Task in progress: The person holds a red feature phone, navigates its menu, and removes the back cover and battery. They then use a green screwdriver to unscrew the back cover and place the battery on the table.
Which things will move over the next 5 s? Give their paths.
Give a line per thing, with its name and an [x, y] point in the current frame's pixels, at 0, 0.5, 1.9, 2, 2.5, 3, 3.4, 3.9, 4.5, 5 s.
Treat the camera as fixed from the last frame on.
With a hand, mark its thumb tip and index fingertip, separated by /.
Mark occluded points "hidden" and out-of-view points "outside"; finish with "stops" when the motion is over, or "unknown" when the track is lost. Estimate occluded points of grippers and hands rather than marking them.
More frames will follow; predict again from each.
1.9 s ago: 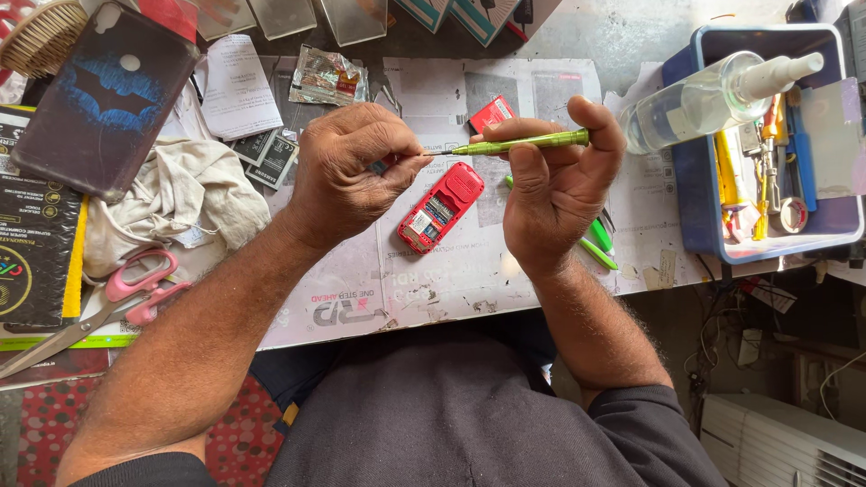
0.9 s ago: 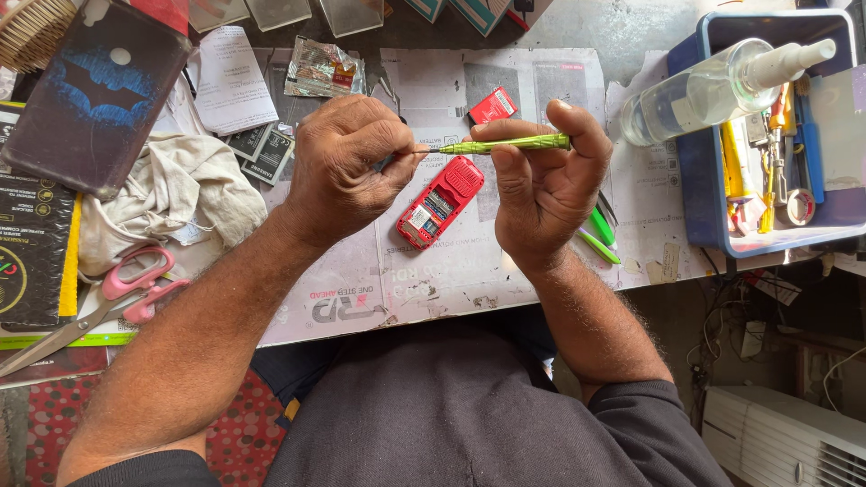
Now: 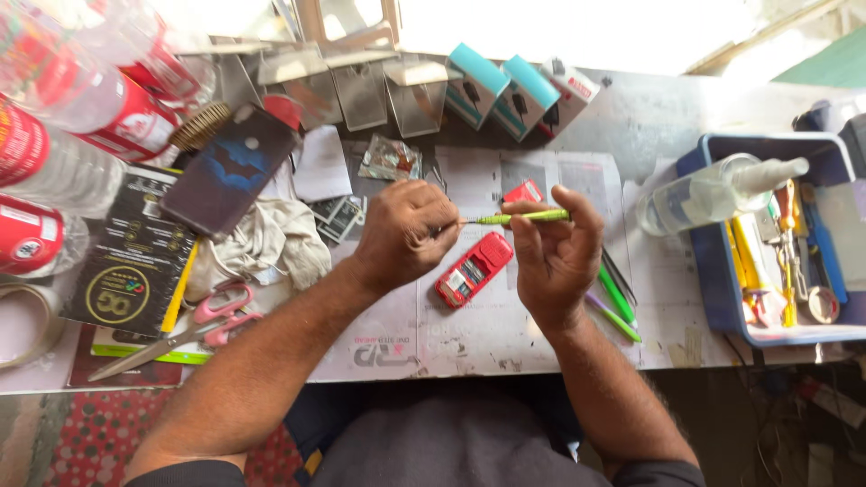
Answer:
green screwdriver: [520, 218] [515, 222] [527, 217] [525, 217] [565, 238] [563, 243] [556, 241] [552, 241] [550, 242] [535, 240]
left hand: [459, 225]/[450, 226] [460, 228]/[448, 230] [465, 229]/[449, 228] [465, 230]/[449, 228] [478, 275]/[475, 235] [478, 295]/[478, 247] stops
right hand: [520, 222]/[559, 192] [512, 227]/[547, 192] [523, 212]/[564, 175] [523, 212]/[562, 175] [565, 238]/[606, 209] [559, 244]/[595, 217] [551, 241]/[583, 214] [547, 239]/[576, 214] [537, 240]/[565, 215] [518, 235]/[546, 198]

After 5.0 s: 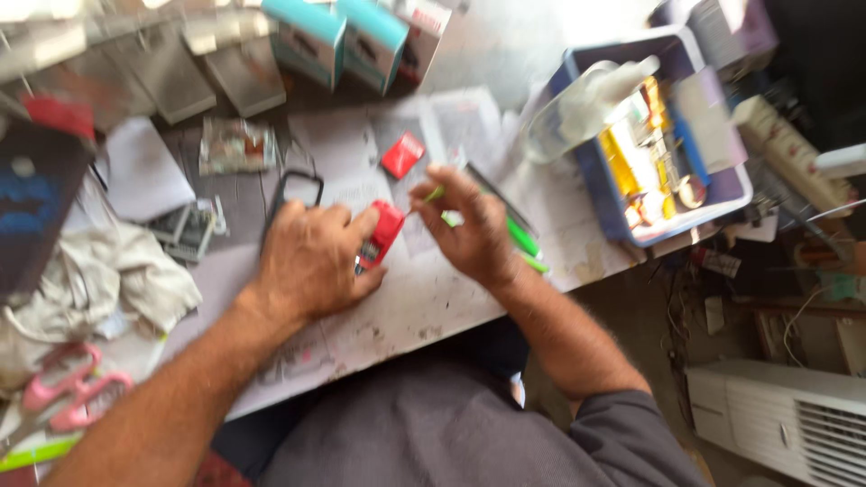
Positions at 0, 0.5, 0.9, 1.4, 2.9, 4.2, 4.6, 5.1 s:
red feature phone: [376, 237] [373, 223] [376, 223] [380, 215] stops
left hand: [383, 272]/[374, 217] [386, 264]/[372, 208] [388, 265]/[375, 206] [391, 264]/[377, 198] stops
right hand: [410, 196]/[427, 150] [420, 186]/[443, 138] [428, 192]/[437, 154] [432, 186]/[435, 152] [421, 192]/[427, 168] [423, 180]/[424, 154] stops

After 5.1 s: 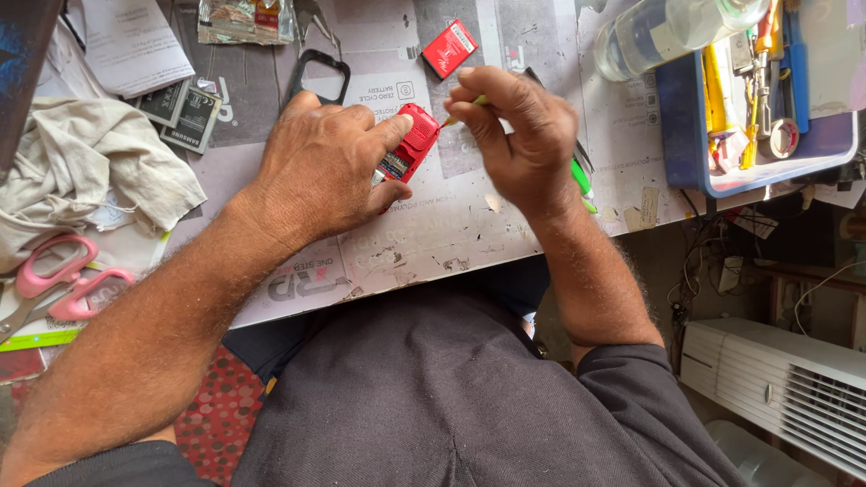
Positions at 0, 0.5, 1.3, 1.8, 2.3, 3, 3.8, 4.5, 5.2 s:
green screwdriver: [464, 111] [468, 113] [301, 188] [249, 200] [284, 177] [333, 155] [370, 126] [365, 127] [356, 138]
tiny black screw: hidden hidden [228, 249] [221, 240] [247, 221] [285, 202] [307, 180] [301, 176] [296, 176]
right hand: [452, 102]/[461, 73] [461, 99]/[469, 74] [316, 180]/[295, 145] [258, 193]/[225, 155] [295, 171]/[282, 129] [340, 150]/[344, 104] [377, 115]/[395, 54] [373, 122]/[391, 56] [365, 139]/[382, 81]

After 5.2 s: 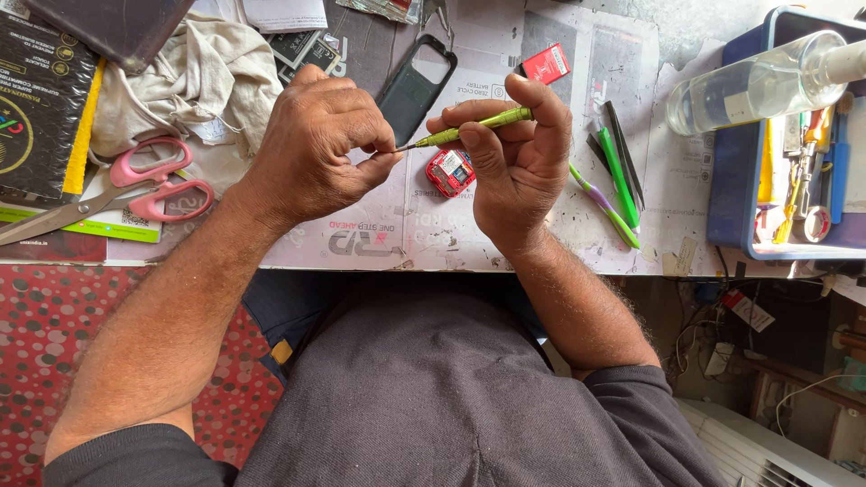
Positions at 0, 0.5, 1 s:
green screwdriver: [468, 130] [530, 131] [552, 135]
tiny black screw: [395, 150] [470, 142] [494, 141]
left hand: [403, 161]/[382, 161] [417, 182]/[422, 144] [448, 213]/[454, 166]
right hand: [475, 133]/[510, 86] [531, 136]/[573, 97] [552, 138]/[595, 100]

